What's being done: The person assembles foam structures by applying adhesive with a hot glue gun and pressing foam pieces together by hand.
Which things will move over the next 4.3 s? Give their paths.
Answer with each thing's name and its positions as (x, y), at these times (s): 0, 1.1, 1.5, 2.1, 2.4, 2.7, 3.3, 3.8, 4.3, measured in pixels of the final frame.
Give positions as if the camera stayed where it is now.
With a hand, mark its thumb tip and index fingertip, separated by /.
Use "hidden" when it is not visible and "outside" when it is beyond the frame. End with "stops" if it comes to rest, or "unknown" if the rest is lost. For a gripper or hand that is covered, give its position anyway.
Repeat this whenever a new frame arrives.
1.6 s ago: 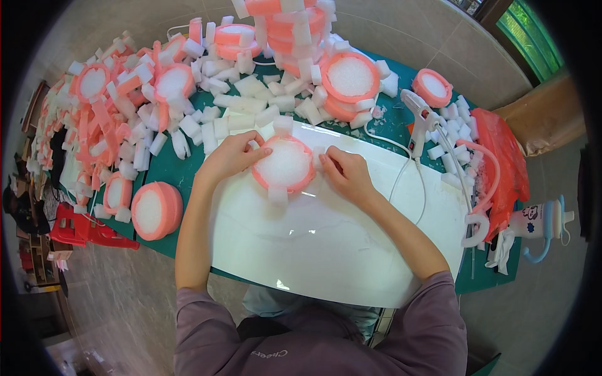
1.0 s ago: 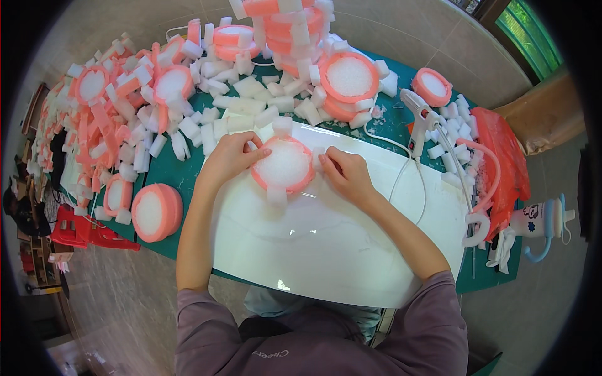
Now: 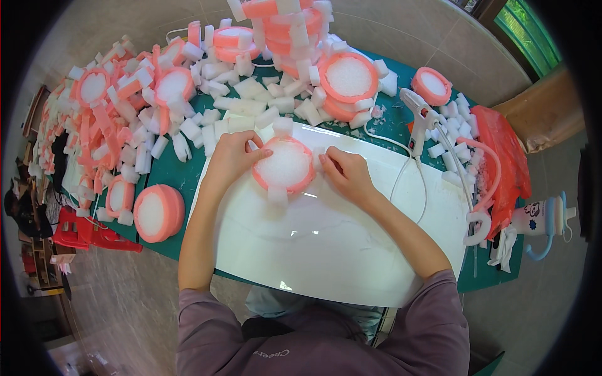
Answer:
left hand: (268, 155)/(257, 152) (266, 154)/(249, 157) (266, 154)/(246, 163) (269, 153)/(246, 167) (269, 154)/(247, 167) (270, 155)/(249, 164) (266, 152)/(248, 160) (274, 201)/(271, 173) (278, 207)/(276, 179)

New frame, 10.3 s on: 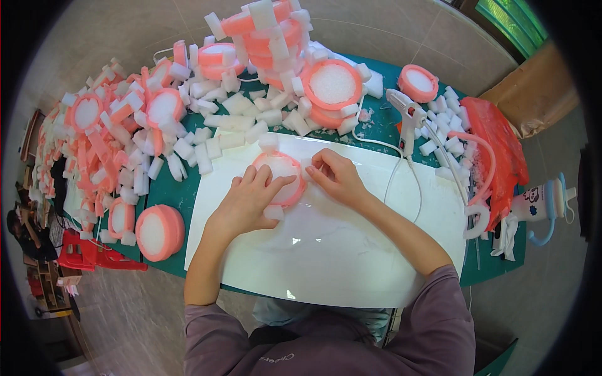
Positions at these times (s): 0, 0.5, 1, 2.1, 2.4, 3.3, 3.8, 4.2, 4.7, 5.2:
left hand: (268, 222)/(290, 181) (270, 221)/(285, 189) (270, 220)/(279, 192) (271, 223)/(290, 177) stops

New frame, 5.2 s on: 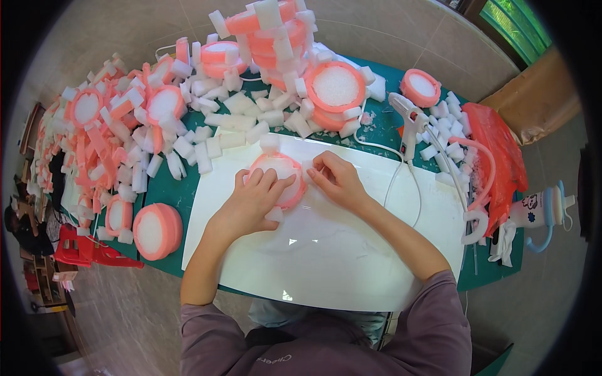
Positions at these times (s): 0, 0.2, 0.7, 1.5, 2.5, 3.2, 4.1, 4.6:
left hand: (271, 223)/(290, 179) (270, 224)/(291, 180) (270, 224)/(278, 199) stops

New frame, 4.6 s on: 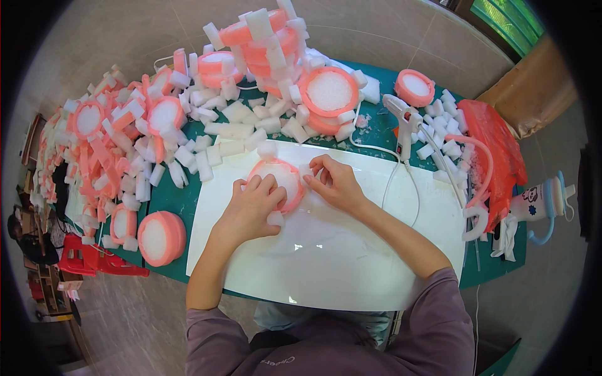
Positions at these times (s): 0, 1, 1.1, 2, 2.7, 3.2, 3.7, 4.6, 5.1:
left hand: (271, 227)/(277, 203) (270, 226)/(277, 203) (271, 228)/(279, 203) (271, 227)/(285, 181) unknown

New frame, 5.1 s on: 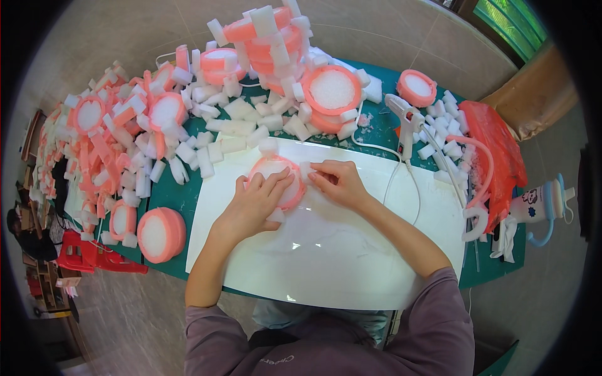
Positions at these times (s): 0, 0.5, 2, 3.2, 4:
pink foam ring with white center and white tabs: (277, 183) (276, 183) hidden (275, 181) (270, 153)

